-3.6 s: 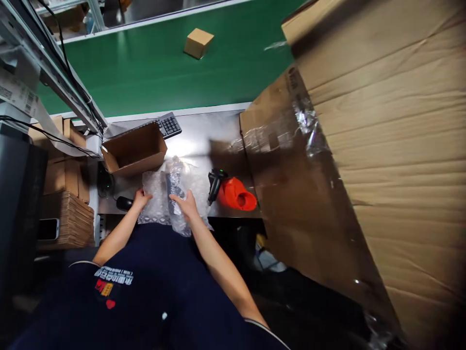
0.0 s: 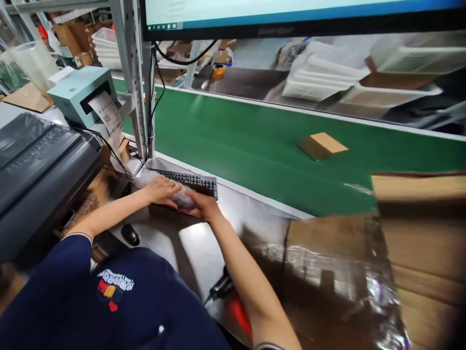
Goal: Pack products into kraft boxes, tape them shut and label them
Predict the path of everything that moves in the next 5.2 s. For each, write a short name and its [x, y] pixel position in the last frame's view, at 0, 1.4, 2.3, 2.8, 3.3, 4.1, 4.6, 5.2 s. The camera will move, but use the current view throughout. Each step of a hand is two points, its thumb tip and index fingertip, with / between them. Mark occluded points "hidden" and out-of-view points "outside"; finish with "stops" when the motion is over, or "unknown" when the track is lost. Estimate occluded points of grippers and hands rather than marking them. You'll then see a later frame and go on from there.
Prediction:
bubble-wrapped product: [182, 197] [185, 217] [203, 223] [193, 225] [178, 225] hidden hidden hidden
kraft cardboard box: [175, 210] [183, 212] [197, 207] [202, 215] [185, 223] [183, 222] [182, 227] [177, 229]
orange tape dispenser: [239, 313] [239, 313] [239, 313] [239, 313] [239, 313] [239, 313] [239, 313] [253, 307]
left hand: [176, 207]/[174, 189] [194, 233]/[200, 227] [166, 202]/[173, 201] [173, 202]/[175, 193] [166, 215]/[166, 192] [158, 218]/[160, 206] [161, 207]/[160, 197] [166, 211]/[170, 204]
right hand: [178, 208]/[182, 192] [201, 239]/[202, 219] [172, 216]/[171, 217] [228, 233]/[222, 223] unknown

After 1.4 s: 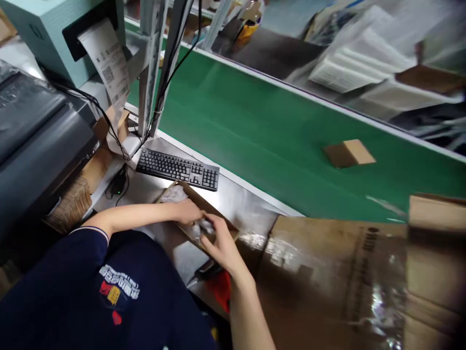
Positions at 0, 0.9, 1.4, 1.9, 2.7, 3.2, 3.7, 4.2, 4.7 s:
bubble-wrapped product: [186, 209] [204, 217] [192, 216] [176, 215] hidden hidden hidden hidden hidden
kraft cardboard box: [198, 220] [216, 206] [225, 218] [195, 221] [197, 229] [194, 235] [188, 237] [169, 223] [174, 217]
orange tape dispenser: [220, 290] [220, 290] [220, 290] [220, 290] [220, 290] [220, 290] [234, 290] [178, 231] [180, 236]
left hand: [192, 225]/[199, 219] [167, 191]/[174, 190] [175, 193]/[176, 180] [165, 204]/[167, 178] [157, 208]/[159, 194] [162, 197]/[159, 183] [167, 202]/[170, 192] [171, 208]/[178, 201] [176, 212]/[168, 217]
right hand: [202, 235]/[204, 214] [172, 207]/[170, 206] [229, 229]/[220, 215] unknown

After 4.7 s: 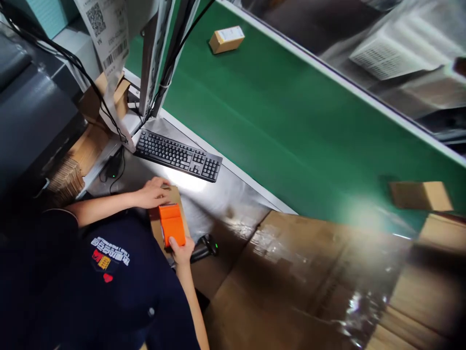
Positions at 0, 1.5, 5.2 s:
kraft cardboard box: [167, 219] [163, 217] [173, 231]
orange tape dispenser: [172, 225] [171, 222] [178, 290]
left hand: [171, 202]/[162, 205] [158, 187]/[165, 182] [173, 258]/[165, 256]
right hand: [169, 234]/[170, 245] [168, 228]/[169, 238] [171, 301]/[174, 297]

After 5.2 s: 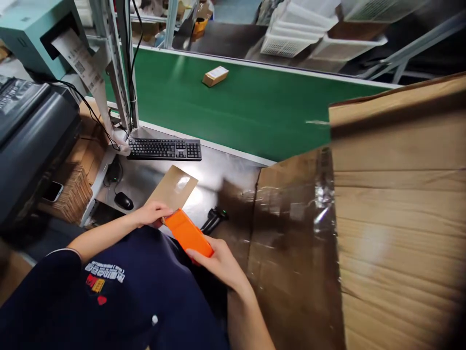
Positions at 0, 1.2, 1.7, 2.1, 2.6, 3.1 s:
kraft cardboard box: [171, 193] hidden [160, 186] [164, 189] [164, 190] [167, 186]
orange tape dispenser: [189, 234] [205, 211] [180, 192] [167, 184] [195, 211] [177, 185]
right hand: [186, 248]/[192, 251] [204, 218]/[210, 222] [178, 196]/[186, 202] [162, 186]/[173, 191] [191, 215]/[198, 219] [169, 184]/[183, 190]

